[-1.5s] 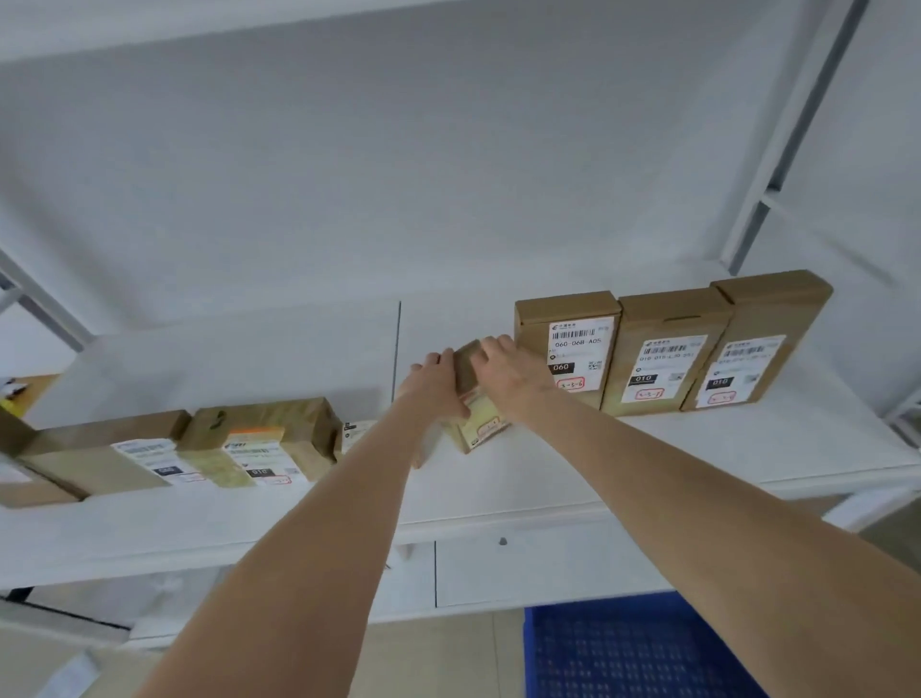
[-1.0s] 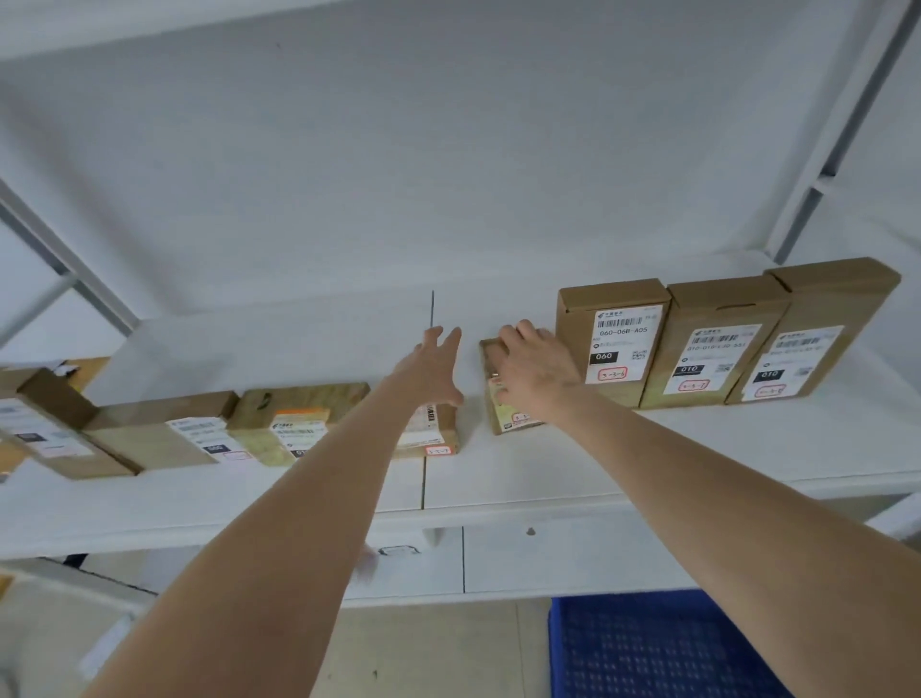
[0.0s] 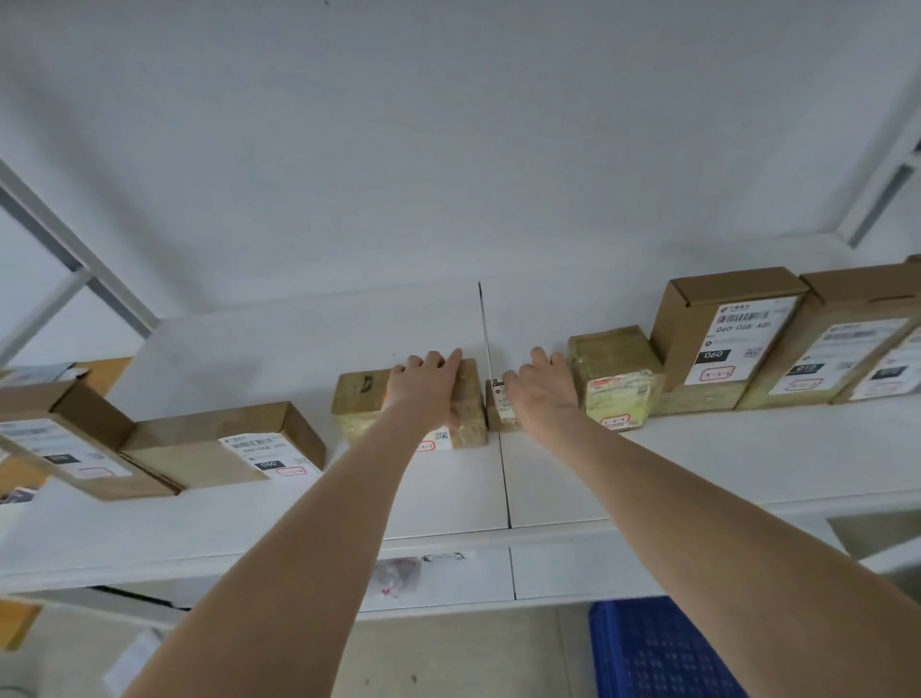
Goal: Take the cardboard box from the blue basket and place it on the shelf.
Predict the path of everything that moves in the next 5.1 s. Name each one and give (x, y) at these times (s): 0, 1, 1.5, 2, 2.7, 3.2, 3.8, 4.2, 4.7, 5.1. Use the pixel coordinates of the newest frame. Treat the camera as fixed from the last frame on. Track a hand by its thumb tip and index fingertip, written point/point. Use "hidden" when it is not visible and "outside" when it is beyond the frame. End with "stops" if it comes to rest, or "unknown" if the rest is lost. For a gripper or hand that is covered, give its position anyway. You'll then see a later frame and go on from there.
tiny flat cardboard box: (518, 404) (528, 401) (528, 401) (528, 401) (528, 401) (528, 401) (528, 401) (528, 401) (532, 403) (537, 413)
taped box with orange-striped label: (410, 407) (415, 406) (428, 404) (428, 404) (428, 404) (428, 404) (416, 402) (403, 407) (402, 409) (414, 420)
long flat cardboard box: (226, 445) (226, 445) (226, 445) (209, 448) (262, 410) (250, 415) (254, 412) (241, 415) (256, 427) (256, 427)
upright cardboard box with 010 label: (75, 442) (75, 442) (75, 442) (100, 444) (153, 400) (131, 390) stops
left hand: (457, 421)/(455, 344) (442, 423)/(446, 348) (186, 427)/(178, 353) (50, 420)/(69, 370) (126, 374)/(141, 339) (181, 383)/(183, 305) (257, 384)/(299, 360) (318, 394)/(337, 353) (482, 424)/(496, 397) (510, 405)/(517, 368)
right hand: (533, 408)/(517, 381) (542, 408)/(546, 337) (271, 433)/(271, 359) (221, 435)/(209, 409) (280, 405)/(265, 374) (267, 409)/(281, 329) (384, 407)/(383, 358) (408, 413)/(414, 354) (552, 459)/(548, 418) (610, 417)/(605, 363)

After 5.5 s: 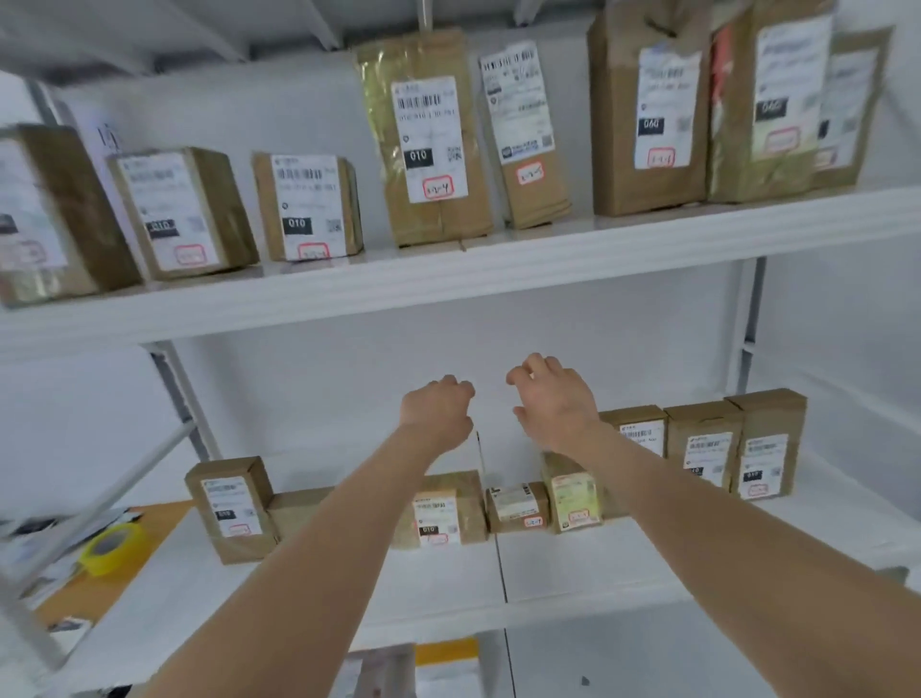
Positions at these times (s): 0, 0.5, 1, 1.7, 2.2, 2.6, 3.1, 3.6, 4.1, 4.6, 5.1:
small cardboard box marked 3-2-3: (308, 207) (308, 207) (308, 207) (308, 207) (308, 207) (308, 207) (308, 207) (300, 212) (256, 216) stops
yellow-taped box marked 3-2-4: (426, 140) (426, 140) (426, 140) (426, 140) (426, 140) (426, 140) (426, 140) (418, 155) (353, 164) (341, 161) (341, 157)
left hand: (464, 407)/(469, 384) (391, 296)/(392, 304) (266, 246)/(259, 208) (70, 185)/(7, 86) (94, 193)/(44, 122) (192, 137)/(164, 76) (355, 173)/(324, 104) (340, 179)/(312, 162) (287, 163)/(262, 160) (303, 95)/(294, 60) (548, 104)/(527, 59)
right hand: (519, 397)/(508, 370) (426, 292)/(417, 273) (323, 212)/(321, 172) (155, 210)/(138, 107) (161, 222)/(156, 147) (193, 141)/(204, 70) (405, 131)/(433, 19) (367, 116)/(399, 34) (313, 130)/(337, 40) (359, 109)/(377, 43) (603, 99)/(631, 16)

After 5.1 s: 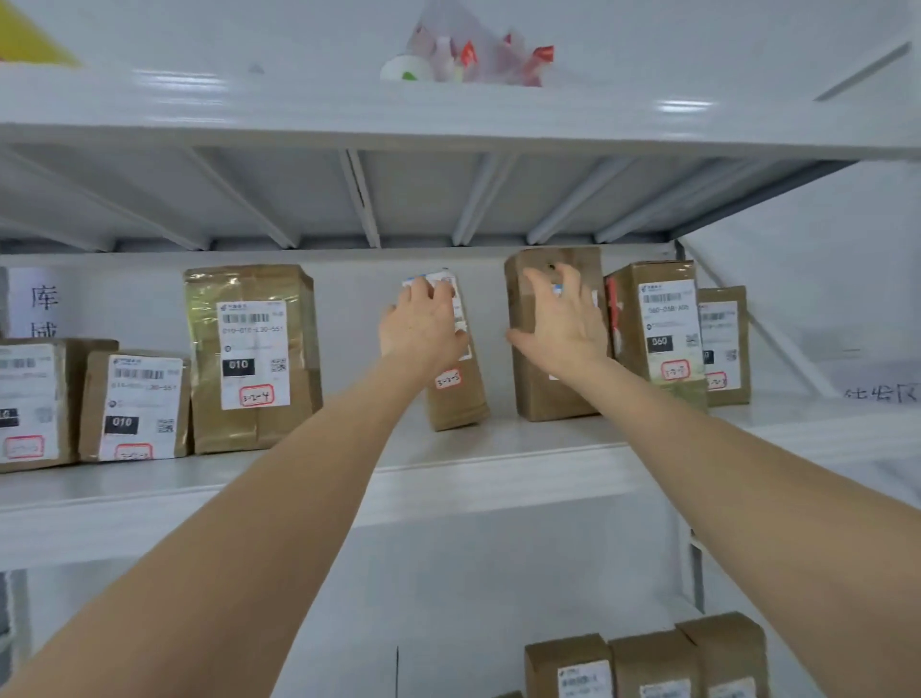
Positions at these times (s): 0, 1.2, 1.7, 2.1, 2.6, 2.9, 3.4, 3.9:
narrow cardboard box marked 3-2-5: (449, 353) (418, 361) (374, 360) (357, 362) (352, 360) (349, 360) (349, 360) (342, 352)
tall torn box marked 3-2-6: (557, 334) (523, 340) (485, 343) (479, 343) (441, 343) (432, 343) (431, 342) (422, 339)
left hand: (459, 328)/(441, 290) (441, 293)/(410, 262) (396, 295)/(356, 261) (371, 297)/(354, 269) (364, 296)/(358, 266) (355, 296)/(356, 261) (350, 301)/(356, 267) (489, 275)/(491, 237)
right hand: (510, 328)/(530, 268) (474, 282)/(505, 245) (426, 276)/(470, 238) (416, 276)/(460, 241) (413, 275)/(427, 244) (409, 288)/(419, 243) (420, 298)/(417, 254) (538, 287)/(530, 244)

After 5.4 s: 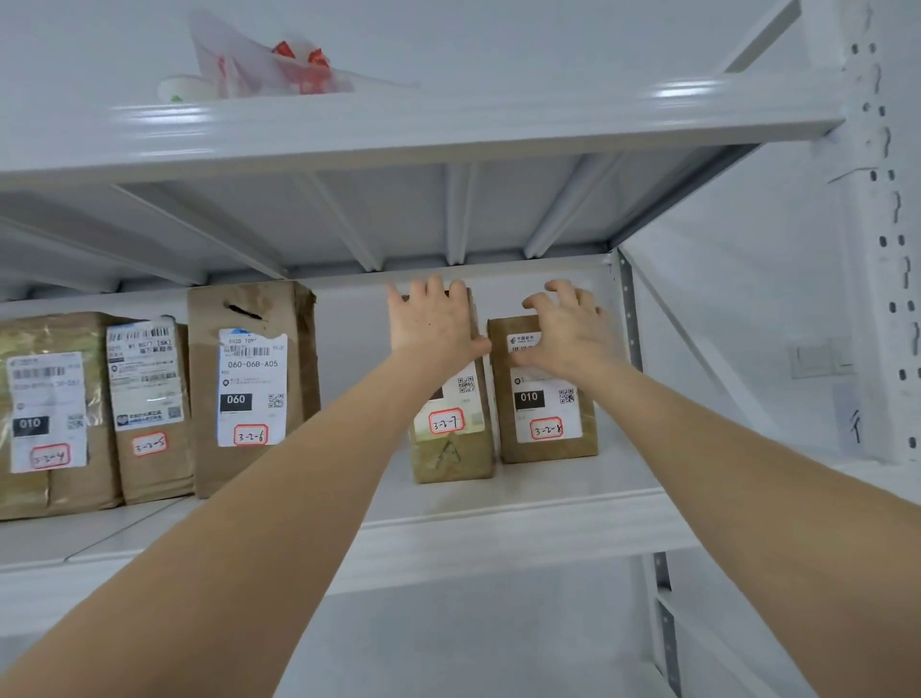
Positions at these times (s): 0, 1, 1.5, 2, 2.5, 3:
taped box marked 3-2-7: (450, 389) (344, 396) stops
cardboard box marked 3-2-8: (543, 389) (434, 396) (424, 398) stops
left hand: (486, 333)/(454, 287) (385, 355)/(358, 300) (378, 357)/(356, 302) (380, 351)/(359, 289) (372, 383)/(361, 297) (356, 391)/(354, 294)
right hand: (504, 354)/(526, 297) (393, 366)/(413, 315) (394, 359)/(412, 324) (384, 362)/(411, 322) (384, 366)/(410, 322) (384, 368)/(406, 303)

